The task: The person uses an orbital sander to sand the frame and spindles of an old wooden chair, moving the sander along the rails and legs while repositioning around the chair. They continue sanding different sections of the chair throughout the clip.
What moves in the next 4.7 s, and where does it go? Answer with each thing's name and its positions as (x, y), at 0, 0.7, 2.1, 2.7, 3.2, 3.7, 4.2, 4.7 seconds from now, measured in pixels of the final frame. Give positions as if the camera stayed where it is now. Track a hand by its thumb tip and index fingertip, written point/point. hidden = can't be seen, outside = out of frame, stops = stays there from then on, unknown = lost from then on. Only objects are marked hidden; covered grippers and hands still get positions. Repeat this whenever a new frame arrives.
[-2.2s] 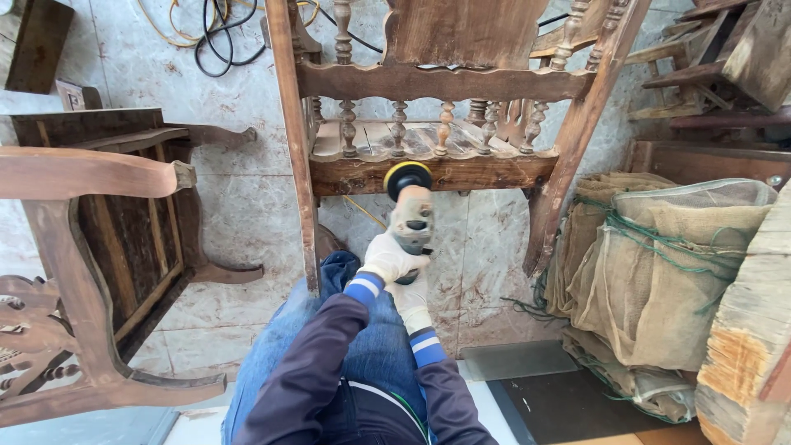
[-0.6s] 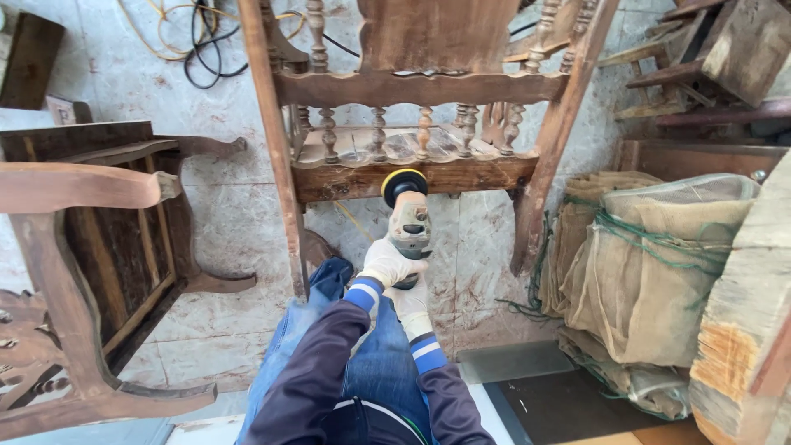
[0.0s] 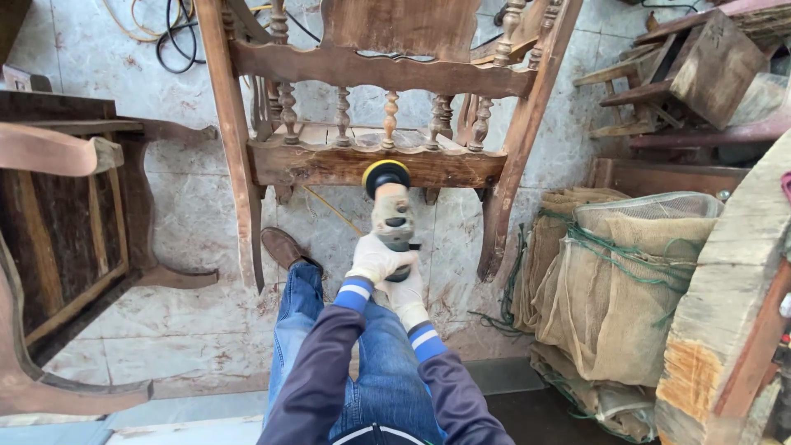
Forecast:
orbital sander with yellow and black pad: (392, 215) (351, 212) (337, 208) (316, 205) (351, 210) (319, 206) (278, 201) (309, 204)
left hand: (415, 252)/(397, 242) (382, 247)/(370, 239) (350, 248)/(341, 234) (338, 247)/(329, 231) (356, 252)/(339, 231) (340, 247)/(330, 231) (306, 236)/(299, 223) (326, 247)/(319, 228)
right hand: (386, 265)/(398, 249) (350, 275)/(373, 250) (334, 257)/(339, 247) (306, 274)/(334, 246) (338, 267)/(353, 252) (312, 272)/(338, 247) (294, 271)/(317, 244) (310, 264)/(328, 246)

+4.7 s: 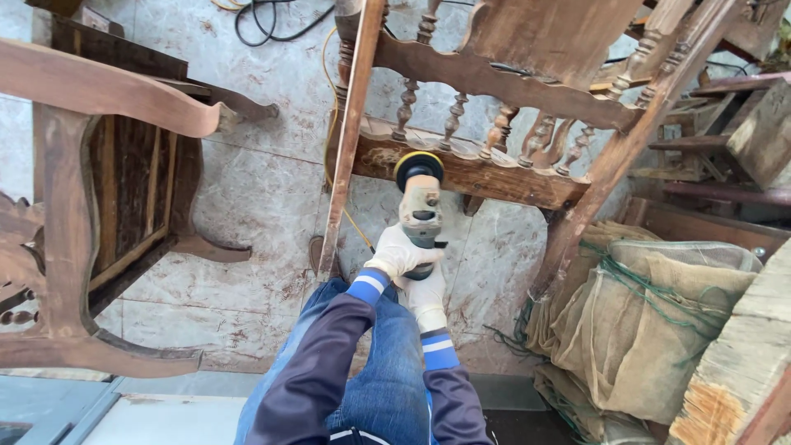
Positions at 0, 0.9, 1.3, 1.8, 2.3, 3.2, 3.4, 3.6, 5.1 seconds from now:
orbital sander with yellow and black pad: (420, 208) (393, 211) (393, 195) (394, 190) (409, 195) (427, 199) (442, 208) (408, 200) (412, 203)
left hand: (443, 255)/(431, 234) (425, 252)/(412, 233) (425, 237)/(415, 219) (426, 231)/(414, 212) (434, 237)/(423, 219) (445, 242)/(434, 222) (449, 256)/(433, 230) (431, 248)/(417, 232) (436, 244)/(422, 230)
right hand: (405, 265)/(421, 250) (392, 274)/(413, 251) (389, 262)/(412, 238) (390, 259)/(413, 236) (393, 263)/(420, 241) stops

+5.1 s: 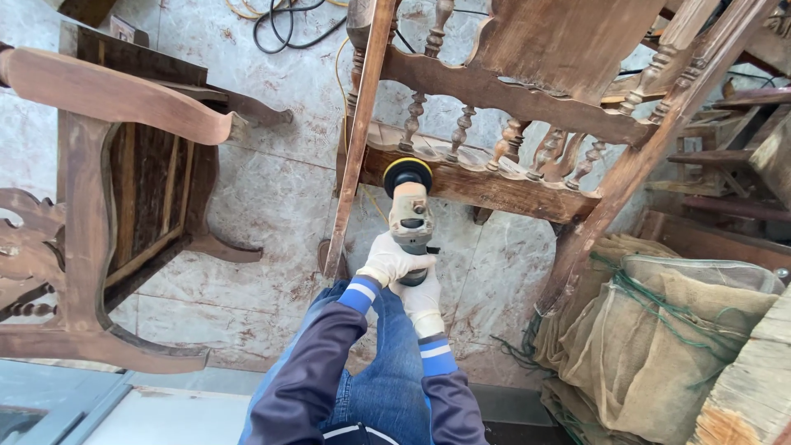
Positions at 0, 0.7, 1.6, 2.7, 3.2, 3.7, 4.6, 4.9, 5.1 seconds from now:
orbital sander with yellow and black pad: (410, 215) (394, 200) (387, 218) (391, 206) (440, 223) (412, 227) (462, 237) (514, 245) (487, 244)
left hand: (432, 257)/(419, 242) (420, 248)/(409, 227) (408, 269)/(402, 242) (410, 257)/(407, 230) (440, 272)/(426, 246) (426, 274)/(415, 254) (482, 284)/(467, 262) (530, 295)/(515, 270) (511, 294)/(493, 271)
right hand: (391, 276)/(413, 258) (380, 271)/(404, 249) (370, 285)/(398, 268) (369, 275)/(400, 254) (382, 280)/(408, 262) (378, 286)/(406, 268) (429, 292)/(448, 276) (501, 286)/(484, 272) (486, 286)/(473, 274)

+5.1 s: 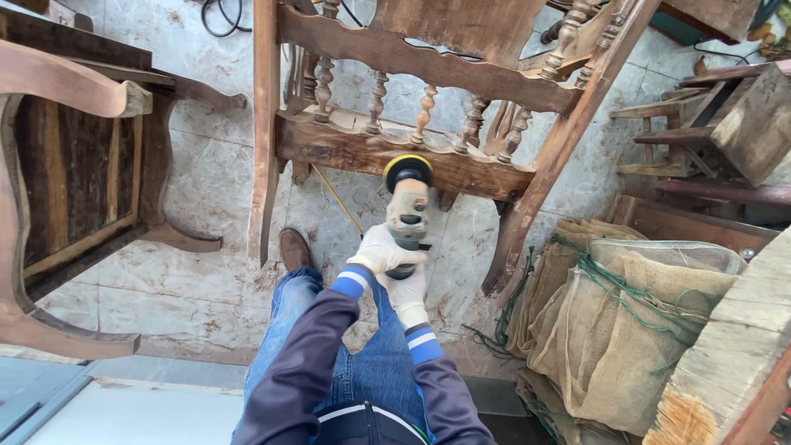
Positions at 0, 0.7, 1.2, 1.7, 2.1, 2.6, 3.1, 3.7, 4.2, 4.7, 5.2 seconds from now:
orbital sander with yellow and black pad: (408, 211) (408, 213) (401, 199) (363, 214) (362, 222) (435, 202) (387, 195) (346, 182) (337, 185) (327, 195) (389, 206)
left hand: (424, 259)/(411, 239) (419, 261)/(409, 243) (413, 242)/(405, 222) (389, 256)/(375, 238) (388, 265)/(378, 247) (433, 248)/(417, 220) (408, 235)/(397, 219) (369, 225)/(361, 213) (360, 230)/(351, 215) (352, 240)/(346, 222) (410, 255)/(402, 231)
right hand: (411, 256)/(401, 245) (382, 267)/(400, 249) (371, 259)/(393, 242) (356, 268)/(376, 254) (369, 264)/(378, 258) (399, 257)/(414, 241) (371, 257)/(392, 239) (343, 252)/(365, 233) (334, 253)/(357, 234) (327, 259)/(351, 242) (361, 263)/(383, 249)

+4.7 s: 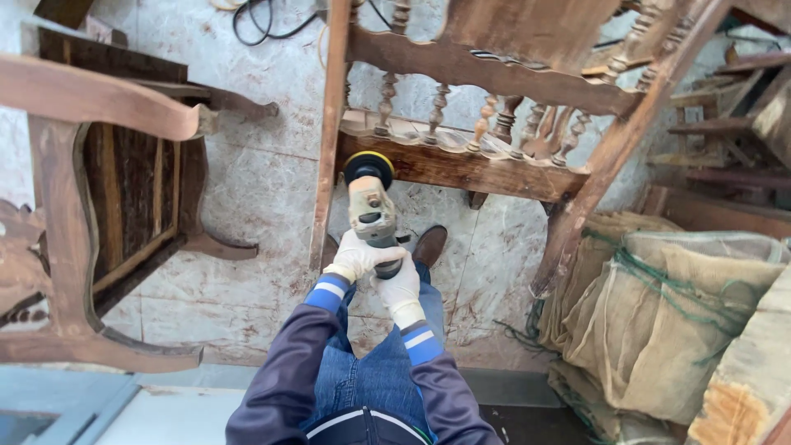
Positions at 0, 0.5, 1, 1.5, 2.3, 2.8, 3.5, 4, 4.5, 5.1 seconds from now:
orbital sander with yellow and black pad: (371, 210) (432, 215) (530, 224) (503, 218) (546, 218) (539, 218) (540, 215) (538, 219) (558, 221) (551, 220)
left hand: (402, 254)/(392, 235) (460, 264)/(447, 240) (554, 269)/(537, 247) (541, 261)/(520, 240) (580, 260)/(562, 240) (577, 259)/(557, 239) (577, 261)/(557, 241) (574, 264)/(556, 245) (588, 264)/(570, 244) (585, 264)/(566, 245)
right hand: (373, 272)/(395, 253) (406, 273)/(425, 257) (484, 275)/(502, 258) (480, 272)/(497, 257) (516, 275)/(532, 259) (527, 281)/(544, 261) (519, 278)/(536, 260) (510, 281)/(527, 260) stops

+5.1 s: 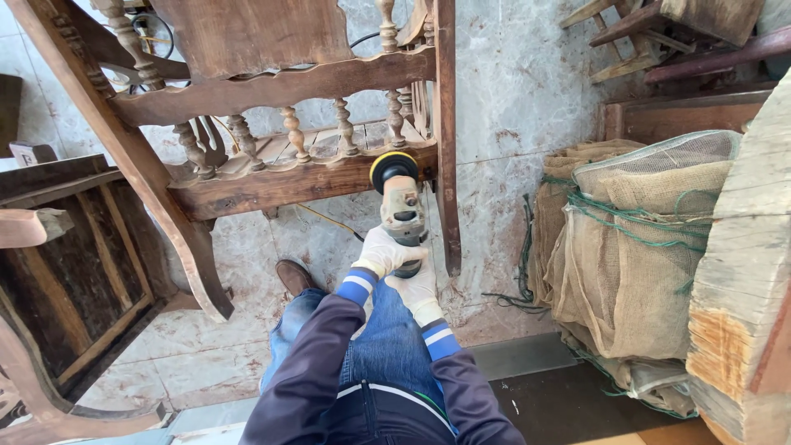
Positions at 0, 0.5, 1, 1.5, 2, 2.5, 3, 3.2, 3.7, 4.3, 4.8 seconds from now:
orbital sander with yellow and black pad: (402, 208) (400, 212) (400, 214) (411, 210) (407, 213) (405, 216) (403, 216) (412, 206) (418, 203) (411, 218) (400, 221)
left hand: (425, 248)/(414, 231) (428, 254)/(418, 236) (428, 256)/(417, 239) (434, 251)/(421, 231) (430, 254)/(418, 235) (430, 253)/(417, 235) (427, 255)/(411, 236) (432, 248)/(419, 232) (438, 246)/(427, 228) (433, 265)/(422, 245) (425, 265)/(413, 246)
right hand: (386, 276)/(406, 250) (390, 280)/(409, 254) (391, 283)/(408, 256) (391, 281)/(411, 254) (389, 280)/(403, 257) (387, 280)/(400, 256) (385, 281)/(398, 257) (386, 275)/(402, 253) (394, 273)/(413, 247) (389, 288)/(408, 261) (380, 284)/(396, 263)

